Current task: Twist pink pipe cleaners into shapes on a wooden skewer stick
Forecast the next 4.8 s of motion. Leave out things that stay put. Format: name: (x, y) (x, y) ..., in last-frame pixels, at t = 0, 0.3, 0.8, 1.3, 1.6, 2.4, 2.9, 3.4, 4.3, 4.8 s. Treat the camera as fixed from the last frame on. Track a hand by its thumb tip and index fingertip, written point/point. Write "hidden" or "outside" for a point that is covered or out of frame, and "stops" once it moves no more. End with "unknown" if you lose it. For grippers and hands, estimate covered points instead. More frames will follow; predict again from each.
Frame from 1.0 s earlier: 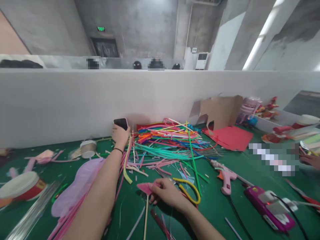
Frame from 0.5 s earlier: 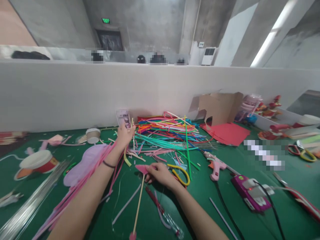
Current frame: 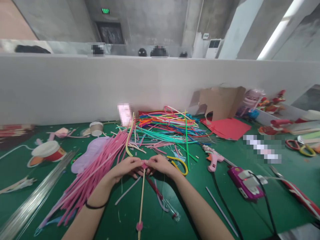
wooden skewer with pink pipe cleaner shapes: (142, 206) (141, 207) (139, 199) (138, 200) (141, 200) (139, 200) (140, 208) (141, 207) (140, 185) (145, 205)
left hand: (146, 161)/(144, 168) (145, 163)/(144, 168) (144, 161)/(139, 164) (142, 161)/(141, 165) (143, 161)/(139, 165) (139, 157)/(138, 161) (142, 164)/(141, 165) (143, 163)/(142, 165) (129, 152)/(133, 153) (125, 157)/(123, 155)
right hand: (144, 162)/(147, 169) (144, 163)/(146, 170) (143, 160)/(145, 166) (143, 159)/(144, 166) (143, 158)/(145, 166) (146, 155)/(151, 161) (145, 162)/(148, 166) (145, 161)/(147, 166) (168, 144)/(169, 144) (154, 158)/(152, 158)

